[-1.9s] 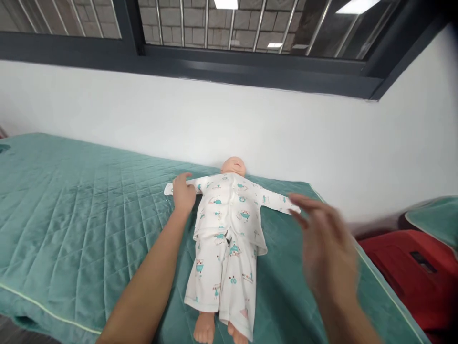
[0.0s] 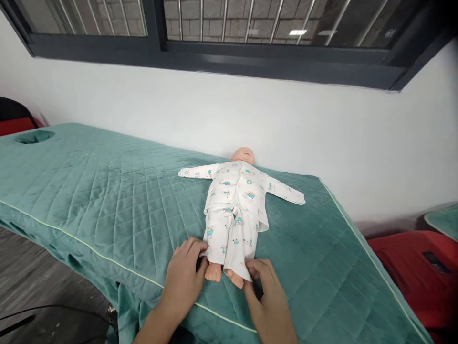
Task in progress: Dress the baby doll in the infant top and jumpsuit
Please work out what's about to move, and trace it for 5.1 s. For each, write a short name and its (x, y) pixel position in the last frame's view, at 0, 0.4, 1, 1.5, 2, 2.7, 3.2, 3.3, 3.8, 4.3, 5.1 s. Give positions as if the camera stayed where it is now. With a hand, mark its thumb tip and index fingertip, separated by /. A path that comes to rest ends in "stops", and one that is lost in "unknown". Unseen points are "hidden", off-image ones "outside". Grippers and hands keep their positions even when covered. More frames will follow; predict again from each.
white printed infant top: (238, 189) (238, 189) (238, 189) (238, 189) (238, 189) (238, 189) (238, 189) (238, 189) (243, 184) stops
left hand: (205, 255)/(210, 254) (208, 263)/(209, 268) (202, 266)/(203, 266) (197, 270)/(200, 264) (227, 269)/(239, 262) (224, 276)/(231, 274) (206, 228)/(209, 216) (217, 209)/(218, 200) (233, 206)/(239, 206) (233, 181)/(234, 184) (250, 167)/(249, 165)
right hand: (249, 275)/(243, 268) (266, 296)/(251, 289) (224, 266)/(215, 264) (237, 287)/(226, 283) (255, 294)/(253, 277) (265, 299)/(259, 297) (278, 272)/(278, 263) (273, 254)/(274, 243) (251, 208)/(243, 204) (250, 212)/(243, 211) (260, 204)/(254, 213)

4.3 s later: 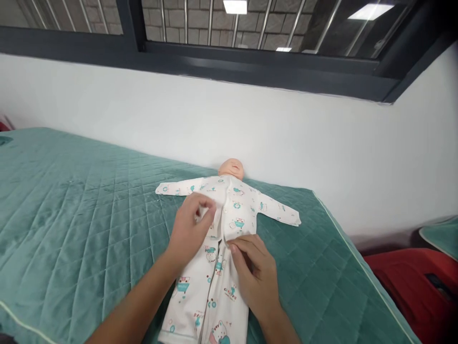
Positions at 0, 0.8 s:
left hand: (212, 206)/(214, 209) (235, 184)/(235, 180)
right hand: (233, 248)/(224, 247) (246, 234)/(239, 247)

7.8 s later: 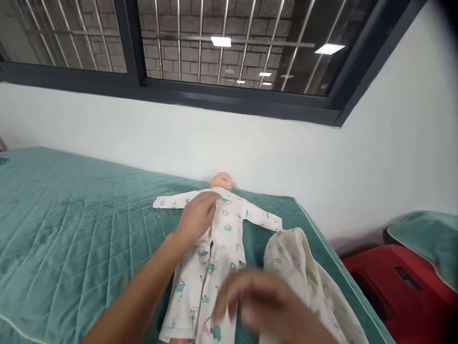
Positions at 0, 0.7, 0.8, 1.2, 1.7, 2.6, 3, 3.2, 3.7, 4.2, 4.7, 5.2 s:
left hand: (214, 203)/(224, 197) (217, 190)/(222, 187) (216, 190)/(221, 188) (216, 190)/(222, 188) (218, 190)/(224, 188) (218, 193)/(221, 200) (218, 199)/(222, 201) (219, 199)/(221, 201) (219, 199)/(213, 209) (212, 221)/(215, 219) stops
right hand: (230, 295)/(219, 300) (223, 195)/(222, 190) (222, 196)/(221, 190) (222, 196)/(219, 191) (221, 197)/(219, 192) (224, 198)/(225, 191) (225, 203)/(221, 203) (224, 202)/(220, 201) (224, 202)/(224, 199) (217, 217)/(220, 194) (216, 216)/(218, 194) (215, 217)/(215, 195)

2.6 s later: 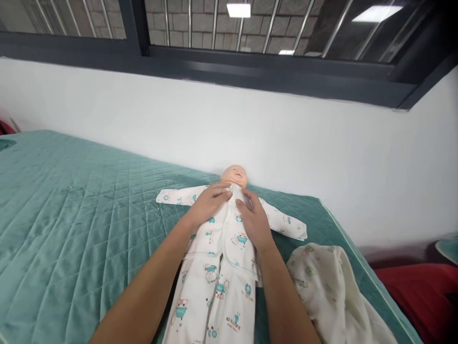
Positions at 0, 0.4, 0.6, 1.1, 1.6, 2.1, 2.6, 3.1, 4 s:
white printed infant top: (226, 225) (227, 224) (227, 224) (227, 225) (226, 224) (226, 223) (225, 223) (225, 222) (249, 217)
left hand: (232, 192)/(234, 201) (232, 201)/(236, 203) (233, 201)/(236, 203) (234, 201)/(225, 213) (223, 230)/(226, 225) (225, 228)/(228, 224) (225, 226)/(226, 223) (226, 225)/(224, 223) (195, 187)/(194, 188)
right hand: (239, 199)/(240, 190) (240, 206)/(235, 205) (238, 205)/(234, 203) (239, 204)/(238, 200) (229, 224)/(234, 194) (228, 222)/(232, 194) (227, 222)/(227, 194) (229, 223)/(228, 203) (261, 197)/(261, 198)

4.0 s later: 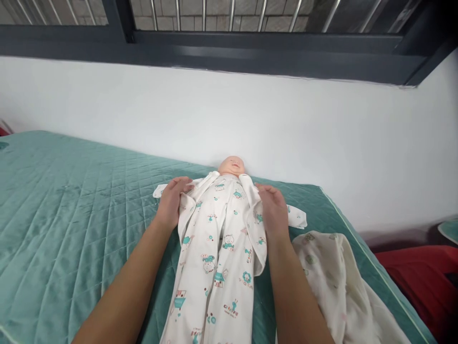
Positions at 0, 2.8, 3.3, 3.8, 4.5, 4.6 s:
white printed infant top: (247, 208) (261, 221) (262, 219) (261, 214) (189, 211) (189, 211)
left hand: (190, 180)/(190, 181) (196, 192)/(193, 193) (201, 189)/(200, 182) (189, 182)/(191, 177) (188, 180)/(190, 185) (188, 180)/(190, 185)

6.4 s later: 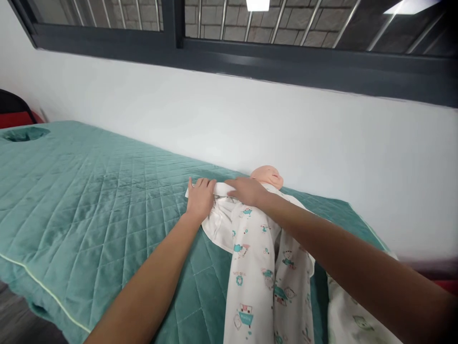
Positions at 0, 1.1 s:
white printed infant top: (220, 222) (294, 223)
white printed jumpsuit: (265, 268) (252, 261)
right hand: (229, 192)/(228, 190) (309, 211)/(298, 201)

